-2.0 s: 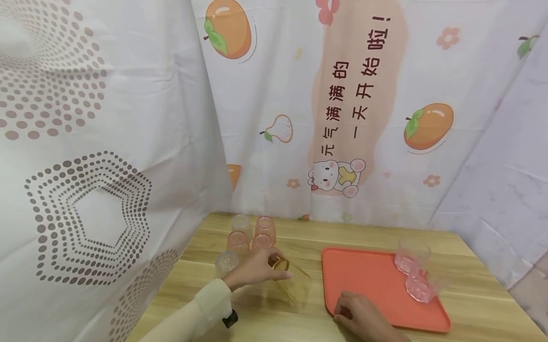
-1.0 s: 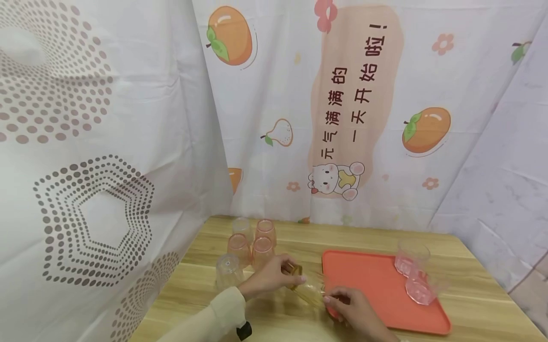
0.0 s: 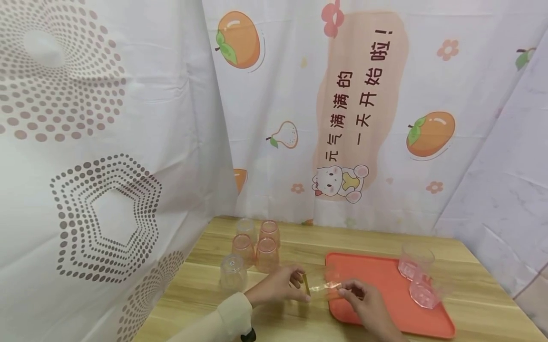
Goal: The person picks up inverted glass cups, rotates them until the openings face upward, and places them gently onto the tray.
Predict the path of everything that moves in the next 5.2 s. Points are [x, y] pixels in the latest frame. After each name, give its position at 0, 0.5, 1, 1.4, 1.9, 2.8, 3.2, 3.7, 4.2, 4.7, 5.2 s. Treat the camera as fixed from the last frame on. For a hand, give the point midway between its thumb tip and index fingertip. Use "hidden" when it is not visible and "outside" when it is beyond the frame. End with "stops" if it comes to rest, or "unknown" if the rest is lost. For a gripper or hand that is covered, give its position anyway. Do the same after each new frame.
amber glass cup: [325, 282] [338, 277] [354, 270] [363, 267] [370, 262] [380, 260] [384, 260] stops
left hand: [307, 290] [311, 305] [321, 309] [324, 313] stops
right hand: [338, 294] [349, 288] [363, 281] [373, 279] [379, 273] [387, 268] [389, 266] [387, 265] [387, 263] [386, 261] [379, 270]

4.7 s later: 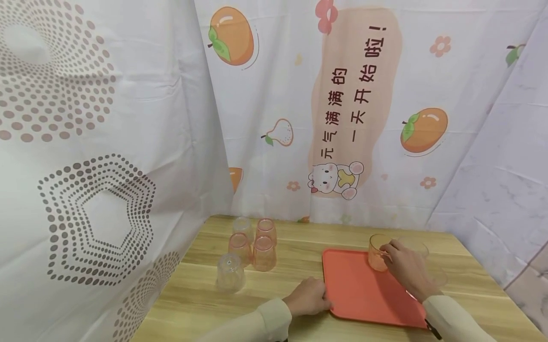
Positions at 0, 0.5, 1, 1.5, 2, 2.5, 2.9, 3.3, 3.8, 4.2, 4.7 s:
left hand: [326, 312] [325, 309] [325, 309] [324, 307] [325, 308] [324, 308] [317, 301] [295, 284] [272, 267] [246, 264] [236, 259]
right hand: [382, 257] [375, 266] [364, 284] [351, 304] [338, 318] [337, 324] stops

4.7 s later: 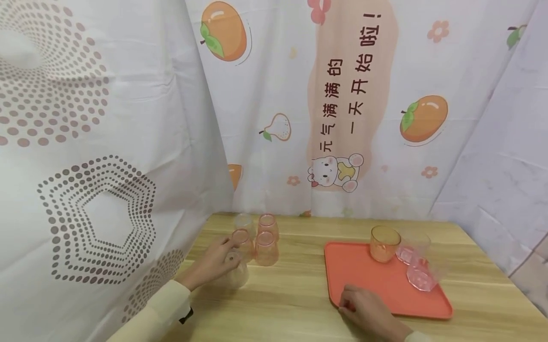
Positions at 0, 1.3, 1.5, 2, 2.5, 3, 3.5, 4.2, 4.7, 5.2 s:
clear faceted glass cup: [234, 271] [234, 271] [234, 270] [237, 271] [243, 273] [258, 275] [265, 272] [274, 276] [283, 277] [292, 279]
left hand: [237, 255] [236, 261] [237, 262] [236, 263] [241, 266] [252, 271] [261, 270] [274, 271] [283, 269] [292, 270]

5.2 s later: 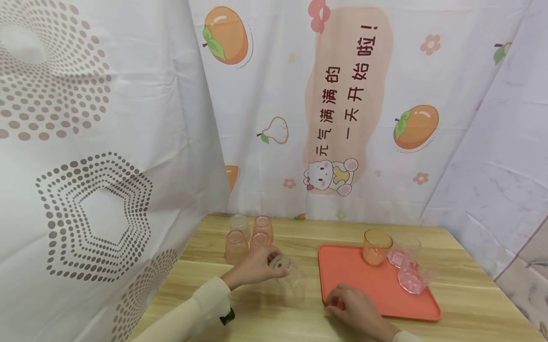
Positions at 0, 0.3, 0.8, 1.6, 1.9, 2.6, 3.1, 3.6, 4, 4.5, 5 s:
clear faceted glass cup: [288, 278] [294, 279] [304, 280] [308, 275] [315, 278] [324, 278] [333, 278] [341, 277] [348, 277] [360, 280] [375, 284]
left hand: [287, 270] [292, 271] [297, 268] [294, 276] [298, 282] [301, 292] [308, 298] [314, 300] stops
right hand: [324, 313] [319, 308] [319, 295] [322, 287] [328, 284] [335, 287] [344, 288] [352, 287] [358, 287] [368, 291] [382, 294]

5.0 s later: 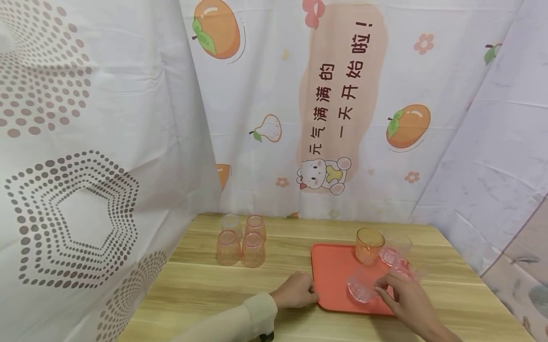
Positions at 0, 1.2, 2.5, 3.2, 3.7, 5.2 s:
clear faceted glass cup: [368, 284] [399, 293] stops
left hand: [311, 301] [312, 303] [311, 302] [311, 303] [312, 303] [281, 266]
right hand: [376, 294] [403, 306] [382, 295] [346, 301] [333, 309] [323, 316]

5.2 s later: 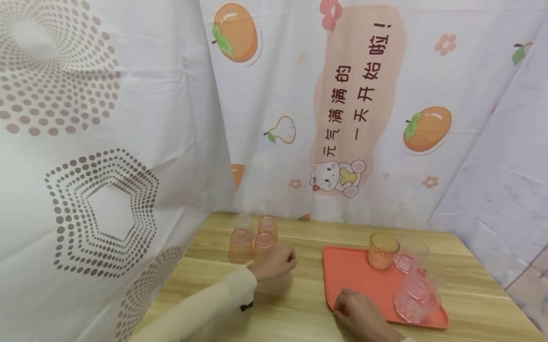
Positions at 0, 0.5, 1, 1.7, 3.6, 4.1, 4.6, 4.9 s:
pink glass cup: [265, 244] [265, 244] [267, 253] hidden [275, 257] [284, 263] [293, 269] [294, 271]

